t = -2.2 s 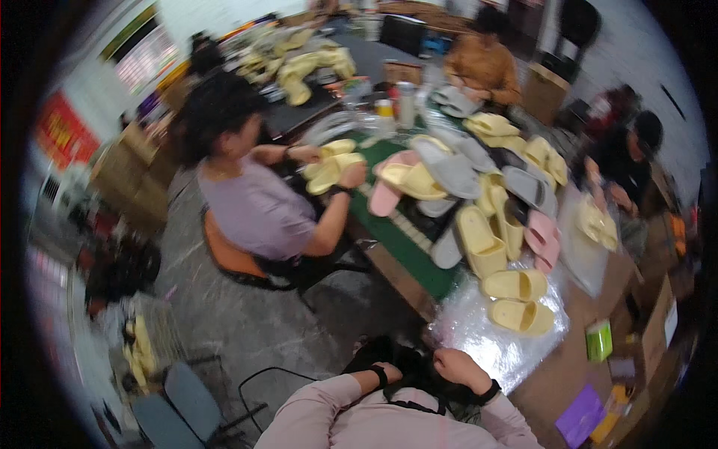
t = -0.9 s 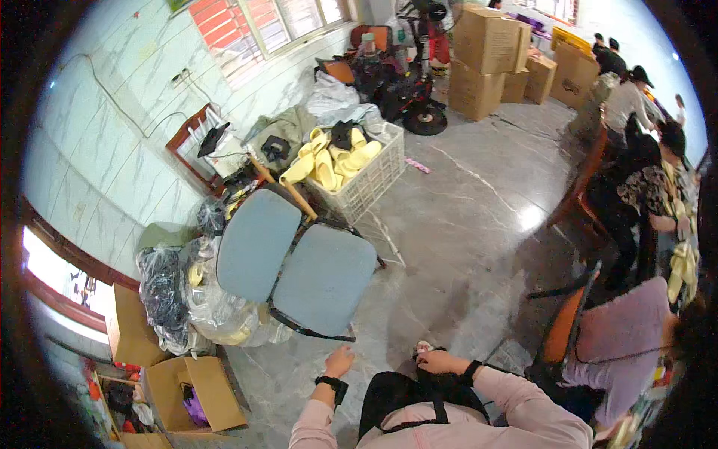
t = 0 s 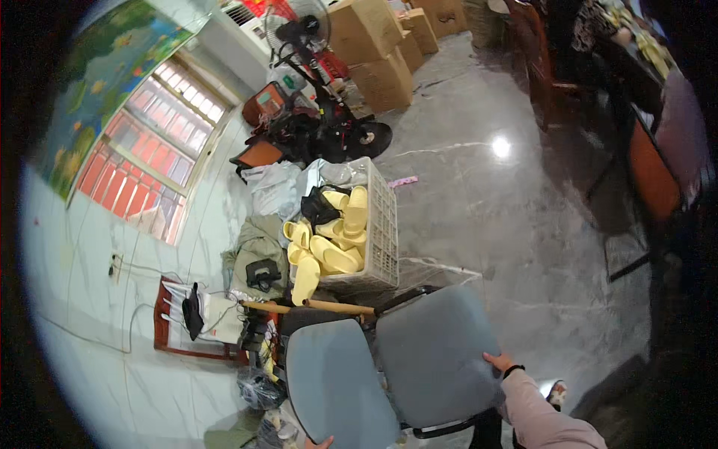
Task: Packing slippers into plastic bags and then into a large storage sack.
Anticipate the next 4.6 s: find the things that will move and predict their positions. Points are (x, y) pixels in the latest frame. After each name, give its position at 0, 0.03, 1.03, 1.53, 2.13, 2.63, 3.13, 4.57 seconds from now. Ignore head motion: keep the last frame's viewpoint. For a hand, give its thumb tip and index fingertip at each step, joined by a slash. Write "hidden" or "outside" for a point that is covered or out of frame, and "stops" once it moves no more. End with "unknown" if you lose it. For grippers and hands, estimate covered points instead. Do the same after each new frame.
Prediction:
blue-grey padded chair: (404, 365) (402, 366) (537, 365) (605, 340) (660, 344) (682, 328) hidden hidden
left hand: (325, 440)/(318, 438) (323, 439)/(317, 436) (442, 440)/(421, 426) (535, 400)/(522, 381) (611, 433)/(619, 419) unknown
right hand: (481, 354)/(494, 350) (480, 356)/(492, 352) (573, 364)/(572, 363) (623, 357)/(619, 362) (622, 416)/(618, 412) unknown

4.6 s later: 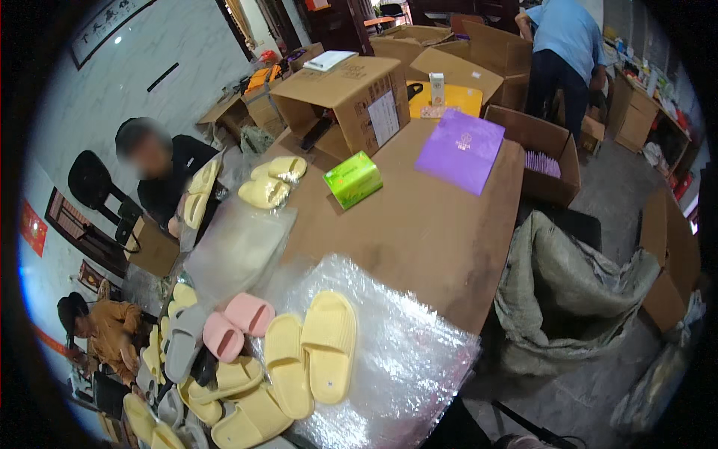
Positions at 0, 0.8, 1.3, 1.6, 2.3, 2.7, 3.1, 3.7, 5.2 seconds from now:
yellow slipper: (331, 346) (331, 346) (331, 346) (331, 346) (330, 323) (335, 348) (335, 365) stops
left hand: (386, 442)/(387, 438) outside outside outside (388, 412)/(367, 402) (415, 440)/(398, 441) (415, 413)/(414, 409) (465, 448)/(464, 445) outside
right hand: (468, 439)/(466, 431) (472, 441)/(462, 431) (498, 433)/(498, 427) (478, 427)/(480, 423) (302, 377)/(296, 355) (269, 380)/(260, 363) (274, 334)/(259, 318) (324, 273)/(320, 278) outside

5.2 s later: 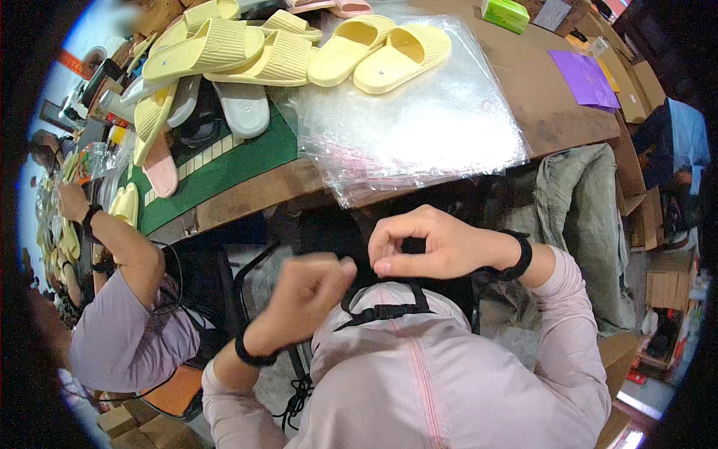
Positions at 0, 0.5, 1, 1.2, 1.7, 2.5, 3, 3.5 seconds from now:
left hand: (349, 266)/(332, 291) (331, 368)/(327, 358) (324, 332)/(324, 349) (341, 319)/(335, 334) (300, 419)/(326, 414) (200, 383)/(227, 403) (192, 397)/(220, 408) (306, 365)/(303, 376)
right hand: (382, 272)/(381, 267) (344, 268)/(351, 267) (336, 276)/(347, 277) (347, 269)/(355, 266) (477, 399)/(438, 393) (540, 370)/(496, 389) (576, 343)/(535, 372) (401, 205)/(392, 205)

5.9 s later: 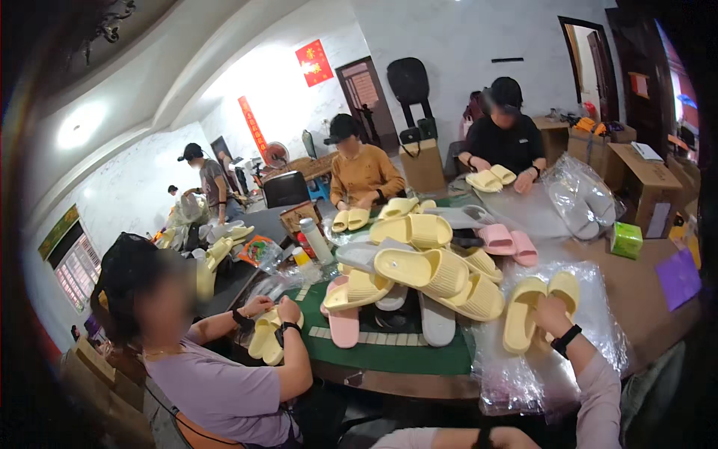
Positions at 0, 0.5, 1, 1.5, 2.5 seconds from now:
yellow slipper: (523, 314) (514, 324) (510, 334) (511, 339) (536, 328)
yellow slipper: (562, 297) (549, 290) (543, 298) (538, 300) (557, 290)
right hand: (535, 310)/(543, 305) (526, 318)/(531, 309) (521, 326)/(526, 317) (530, 328)/(531, 318) (547, 320)/(549, 309)

